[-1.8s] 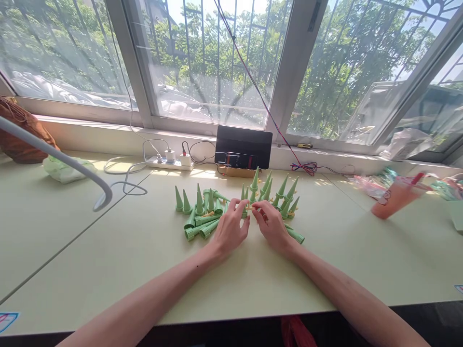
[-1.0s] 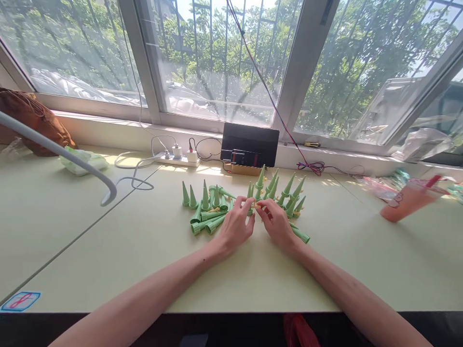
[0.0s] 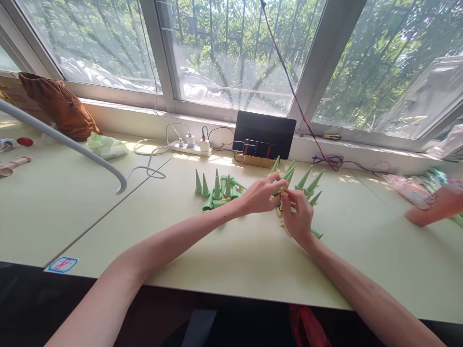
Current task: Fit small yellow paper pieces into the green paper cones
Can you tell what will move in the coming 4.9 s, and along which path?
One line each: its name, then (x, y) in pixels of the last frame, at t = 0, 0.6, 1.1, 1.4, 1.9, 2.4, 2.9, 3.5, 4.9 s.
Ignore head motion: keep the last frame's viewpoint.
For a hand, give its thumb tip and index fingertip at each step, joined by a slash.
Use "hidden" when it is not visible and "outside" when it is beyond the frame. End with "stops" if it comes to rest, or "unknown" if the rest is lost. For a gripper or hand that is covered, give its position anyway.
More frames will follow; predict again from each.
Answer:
green paper cone: (279, 192) (258, 202) stops
small yellow paper piece: (284, 193) (265, 202) (263, 201) stops
left hand: (281, 194)/(287, 190) (262, 204)/(266, 200) (264, 211)/(268, 198) (263, 210)/(266, 199) stops
right hand: (285, 196)/(283, 194) (266, 206)/(263, 207) (267, 204)/(264, 204) (266, 204)/(264, 204) (266, 203)/(263, 206) (265, 202)/(266, 211) (264, 204)/(262, 203) (267, 201)/(268, 211) (264, 204)/(265, 208)

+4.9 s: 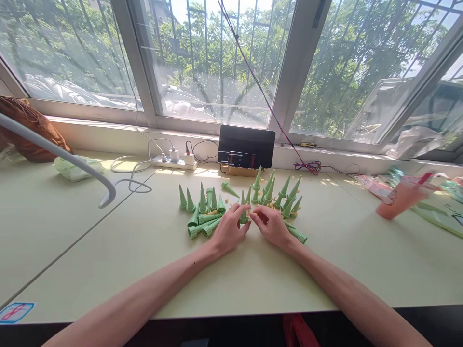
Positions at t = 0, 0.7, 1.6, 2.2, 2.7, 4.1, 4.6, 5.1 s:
right hand: (252, 214)/(253, 218) (252, 213)/(259, 226) (252, 214)/(256, 224) (252, 214)/(254, 222) (252, 215)/(253, 218) (253, 213)/(257, 222) (253, 214)/(254, 220) (252, 214)/(251, 216)

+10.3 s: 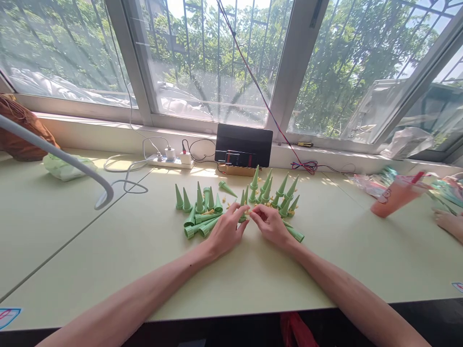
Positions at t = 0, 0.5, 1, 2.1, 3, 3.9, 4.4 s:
green paper cone: (242, 217) (244, 217) (244, 217) (249, 217) (254, 214) (255, 217) (252, 207)
left hand: (246, 221)/(252, 210) (246, 220)/(252, 209) (246, 220)/(253, 209) (248, 228)/(254, 201) (242, 214)/(245, 207) (249, 226)/(255, 223) (245, 232)/(250, 233)
right hand: (251, 213)/(253, 219) (251, 213)/(253, 219) (251, 211)/(253, 219) (252, 211)/(256, 220) (256, 207)/(257, 210) stops

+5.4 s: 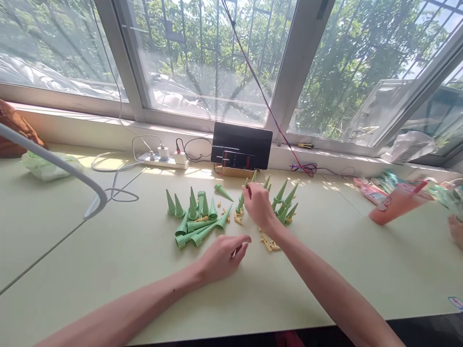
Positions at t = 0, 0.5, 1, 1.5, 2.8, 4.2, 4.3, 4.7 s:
green paper cone: (224, 219) (224, 219) (224, 219) (224, 219) (226, 216) (230, 236) stops
left hand: (244, 245)/(250, 248) (246, 247)/(249, 254) (246, 248)/(250, 255) (243, 254)/(242, 265) (222, 228)/(225, 233) (234, 240)/(238, 225) stops
right hand: (244, 187)/(246, 197) (244, 188)/(245, 198) (243, 190)/(242, 185) (248, 219)/(250, 227) (238, 224)/(234, 225) (236, 226)/(227, 227) (235, 225)/(227, 226) (236, 223)/(230, 218)

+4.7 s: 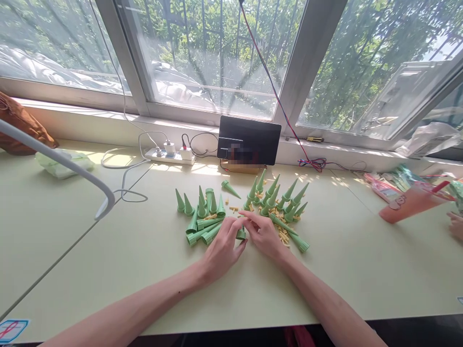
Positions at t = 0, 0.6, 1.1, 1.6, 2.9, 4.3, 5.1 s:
green paper cone: (241, 232) (240, 227) (242, 226) (240, 225) (238, 215) (236, 209) (238, 212)
small yellow paper piece: hidden hidden hidden hidden (246, 218) (244, 212) (251, 208)
left hand: (242, 238)/(248, 223) (243, 234)/(245, 219) (241, 232)/(244, 218) (243, 233)/(243, 216) (242, 227)/(240, 212) (244, 220)/(240, 211) (245, 223)/(241, 214)
right hand: (244, 220)/(237, 214) (246, 218)/(239, 221) (249, 220)/(238, 216) (250, 220)/(239, 215) (250, 220)/(243, 215) (252, 216)/(242, 211) (254, 214)/(249, 209)

